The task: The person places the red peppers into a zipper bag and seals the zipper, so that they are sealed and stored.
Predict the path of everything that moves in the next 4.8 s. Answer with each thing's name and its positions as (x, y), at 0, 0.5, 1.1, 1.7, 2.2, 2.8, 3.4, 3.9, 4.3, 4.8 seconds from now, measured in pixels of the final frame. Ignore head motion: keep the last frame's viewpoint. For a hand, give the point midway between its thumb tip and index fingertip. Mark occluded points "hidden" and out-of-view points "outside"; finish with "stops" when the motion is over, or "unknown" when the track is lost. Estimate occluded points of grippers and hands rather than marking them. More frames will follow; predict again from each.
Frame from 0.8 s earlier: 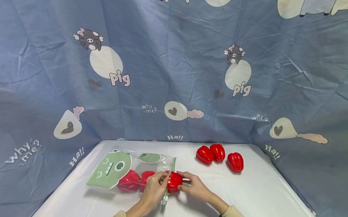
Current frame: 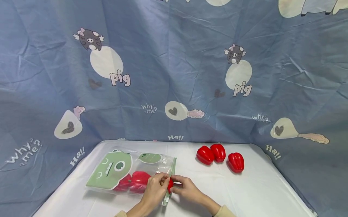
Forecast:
right hand: (165, 183) (164, 184) (170, 181) (175, 180) (187, 174) (203, 167) (221, 160) (234, 159) (236, 160) (235, 163)

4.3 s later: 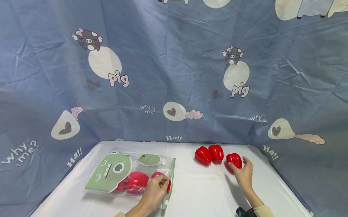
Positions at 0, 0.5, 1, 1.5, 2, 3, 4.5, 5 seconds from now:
red bell pepper: (234, 163) (234, 163) (234, 163) (233, 163) (234, 163) (232, 160) (202, 166) (191, 169)
right hand: (234, 161) (233, 163) (234, 165) (233, 165) (236, 165) (233, 162) (202, 166) (191, 170)

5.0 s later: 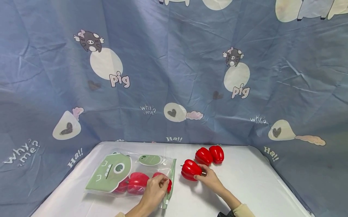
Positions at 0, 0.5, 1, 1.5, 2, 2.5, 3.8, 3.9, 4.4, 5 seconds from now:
red bell pepper: (191, 170) (184, 174) (181, 175) (176, 173) (175, 173) (170, 172) (164, 169) stops
right hand: (192, 171) (183, 174) (181, 174) (177, 173) (176, 173) (174, 172) (167, 171) (168, 171) (171, 169) (182, 167)

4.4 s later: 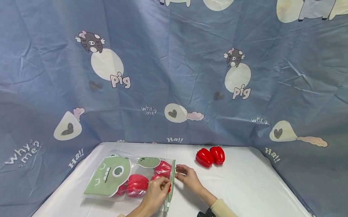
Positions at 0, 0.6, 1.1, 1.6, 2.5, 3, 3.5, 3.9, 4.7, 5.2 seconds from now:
right hand: (172, 170) (183, 168) (190, 165) (200, 159) (204, 155) (204, 156) (204, 159) (205, 159) stops

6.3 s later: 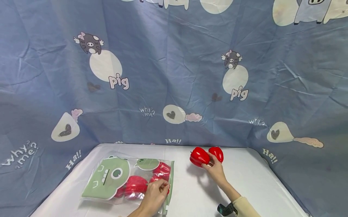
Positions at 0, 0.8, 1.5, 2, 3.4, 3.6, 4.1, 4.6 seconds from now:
red bell pepper: (162, 171) (162, 171) (162, 171) (162, 171) (162, 171) (158, 171) (156, 172) (152, 173)
red bell pepper: (200, 157) (195, 161) (192, 167) (189, 170) (179, 176) (178, 177) (176, 177) (173, 175)
right hand: (201, 158) (196, 162) (193, 167) (190, 170) (180, 175) (179, 176) (176, 176) (174, 173)

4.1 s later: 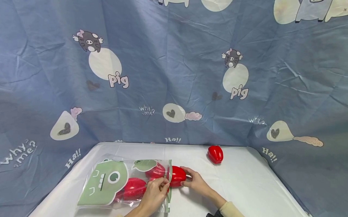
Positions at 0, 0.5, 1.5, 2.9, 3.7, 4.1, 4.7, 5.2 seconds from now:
red bell pepper: (156, 171) (152, 172) (146, 171) (143, 170) stops
red bell pepper: (176, 176) (173, 174) (166, 172) (161, 172) stops
right hand: (176, 175) (174, 172) (170, 172) (169, 173) (179, 168) (188, 162) (202, 156) (209, 153)

